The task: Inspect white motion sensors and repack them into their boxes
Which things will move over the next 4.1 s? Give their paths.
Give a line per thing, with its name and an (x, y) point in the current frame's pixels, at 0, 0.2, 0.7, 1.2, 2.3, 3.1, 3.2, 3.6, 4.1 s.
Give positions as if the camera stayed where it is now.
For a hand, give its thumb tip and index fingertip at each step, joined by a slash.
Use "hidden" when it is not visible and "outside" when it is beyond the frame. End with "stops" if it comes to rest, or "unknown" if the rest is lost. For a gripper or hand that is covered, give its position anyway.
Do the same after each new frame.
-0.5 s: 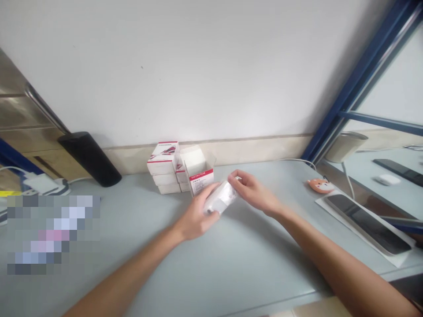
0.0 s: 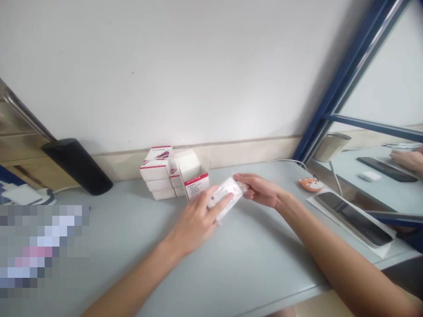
white motion sensor in plastic bag: (225, 196) (223, 201) (220, 197) (212, 182) (190, 176) hidden hidden hidden hidden
red and white sensor box: (194, 180) (194, 180) (194, 180) (194, 180) (194, 191) (204, 191) (203, 191) (206, 192) (213, 186)
small white mounting plate: hidden hidden hidden hidden hidden (233, 184) (232, 183) (232, 160) (207, 192)
left hand: (214, 214)/(229, 195) (220, 210)/(222, 192) (209, 186)/(215, 180) (218, 194)/(219, 204) (187, 183)/(185, 172) (195, 186)/(190, 179) (197, 187)/(189, 176) (199, 192)/(191, 180) (215, 204)/(207, 193)
right hand: (233, 176)/(240, 184) (229, 178)/(236, 189) (231, 171)/(238, 184) (231, 173)/(233, 184) (205, 173)/(201, 162) (234, 178)/(232, 171) (233, 183)/(231, 176) (233, 169)/(229, 165) (220, 191)/(206, 194)

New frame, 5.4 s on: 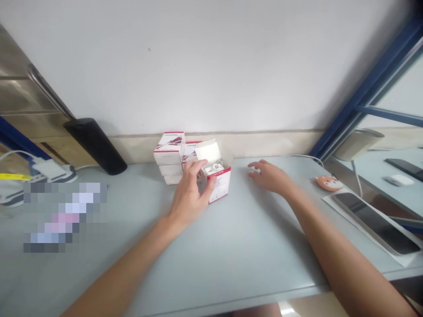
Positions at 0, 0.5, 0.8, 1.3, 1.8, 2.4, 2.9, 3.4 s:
red and white sensor box: (217, 180) (218, 180) (221, 180) (219, 184) (219, 186) (218, 187) (211, 168) (199, 144)
small white mounting plate: (215, 168) (219, 171) (222, 174) (221, 173) hidden hidden hidden hidden
small white bracket joint: (256, 170) (229, 164) (229, 164) hidden hidden hidden hidden hidden
left hand: (212, 181)/(207, 163) (217, 188)/(219, 173) (220, 191)/(223, 177) (218, 190)/(217, 174) (214, 187)/(214, 171) (213, 190)/(210, 170) (200, 173)/(189, 160) (155, 155)/(170, 152)
right hand: (253, 172)/(250, 169) (238, 170)/(234, 167) (237, 171)/(231, 169) (234, 172)/(233, 161) (230, 171)/(232, 166) (229, 174)/(225, 175) (218, 192)/(222, 157) (209, 162)/(206, 141)

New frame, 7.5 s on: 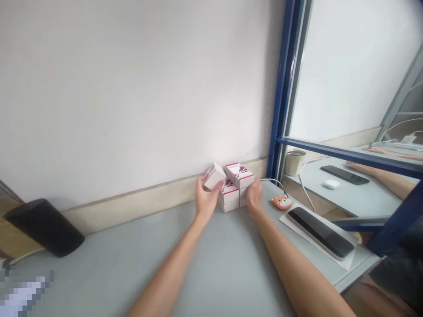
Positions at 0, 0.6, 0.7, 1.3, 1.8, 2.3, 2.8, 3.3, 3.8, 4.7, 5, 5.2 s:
red and white sensor box: (213, 177) (174, 217) (170, 225) (172, 244) (172, 245) (172, 243) (173, 240) (169, 236) (174, 239) (170, 232) stops
left hand: (221, 181)/(210, 175) (150, 219)/(174, 219) (152, 222)/(173, 223) (180, 262)/(170, 227) (178, 263)/(175, 253) (175, 256)/(161, 230) (178, 254)/(164, 227) (176, 250)/(161, 222) (182, 251)/(172, 226) (179, 244)/(161, 220) (178, 244)/(164, 220) (178, 245)/(166, 221)

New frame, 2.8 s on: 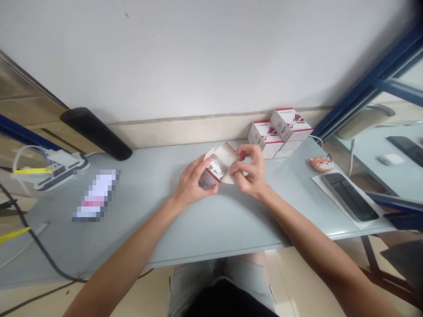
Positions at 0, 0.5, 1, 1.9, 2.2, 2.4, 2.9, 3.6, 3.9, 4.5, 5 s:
red and white sensor box: (215, 171) (211, 167) (217, 170) (212, 164) (213, 164) (214, 164) (212, 167) (211, 164) (209, 164) (208, 163) (214, 165)
left hand: (215, 180)/(210, 159) (214, 177)/(206, 153) (220, 180)/(219, 160) (216, 174)/(206, 152) (216, 174)/(209, 153) (216, 175)/(210, 154) (215, 175)/(210, 154) (214, 173)/(210, 153) (212, 172)/(205, 151) (212, 172)/(205, 152) (214, 176)/(216, 160)
right hand: (238, 169)/(231, 174) (227, 163)/(220, 155) (224, 168)/(219, 161) (243, 151)/(238, 147) (236, 159)/(230, 157) (242, 151)/(236, 147) (223, 172)/(216, 168) (223, 170)/(216, 167) (232, 161)/(232, 158) (243, 152)/(238, 148) (230, 162)/(220, 162)

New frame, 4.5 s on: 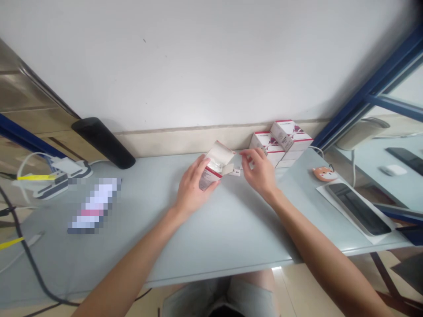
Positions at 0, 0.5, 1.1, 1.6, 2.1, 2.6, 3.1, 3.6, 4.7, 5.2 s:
red and white sensor box: (213, 171) (218, 173) (217, 175) (208, 176) (200, 172) (192, 171) stops
white motion sensor with antenna: hidden hidden (224, 164) (236, 161) (240, 165) (221, 178) (217, 185) (212, 185) (215, 192) (209, 197)
clear plastic bag: hidden hidden (227, 164) (242, 158) (244, 161) (226, 171) (248, 148) (235, 155) stops
left hand: (216, 180)/(210, 160) (218, 185)/(220, 169) (216, 184)/(216, 163) (206, 183)/(211, 162) (194, 178)/(205, 172) (216, 179)/(223, 178) (214, 183)/(223, 178) (207, 175)/(219, 174) (209, 184)/(222, 181) (207, 186)/(215, 201)
right hand: (246, 160)/(241, 157) (234, 171)/(224, 171) (238, 167)/(230, 167) (262, 153)/(258, 155) (256, 155)/(256, 154) (243, 154)/(242, 158) (268, 144)/(267, 145) (244, 160)/(249, 142) (239, 153)/(234, 159) (279, 132)/(271, 141)

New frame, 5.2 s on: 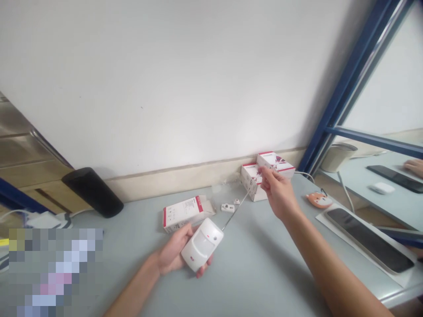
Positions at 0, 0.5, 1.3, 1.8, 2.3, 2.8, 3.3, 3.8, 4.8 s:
white motion sensor with antenna: (202, 245) (207, 246) (206, 248) (211, 246) (211, 247) (212, 248) (211, 247) (210, 243) (204, 243)
left hand: (200, 230)/(211, 248) (201, 234)/(214, 246) (200, 234)/(214, 240) (208, 234)/(222, 237) (207, 236)/(219, 236) (207, 236)/(221, 236) (204, 236)/(219, 237) (201, 238)/(219, 226) (199, 218)/(216, 222)
right hand: (262, 166)/(258, 174) (274, 162)/(270, 167) (273, 162)/(269, 169) (283, 159)/(276, 169) (278, 162)/(274, 171) (278, 162)/(275, 171) (271, 164)/(272, 168) (264, 168)/(269, 163) (230, 196)/(233, 189)

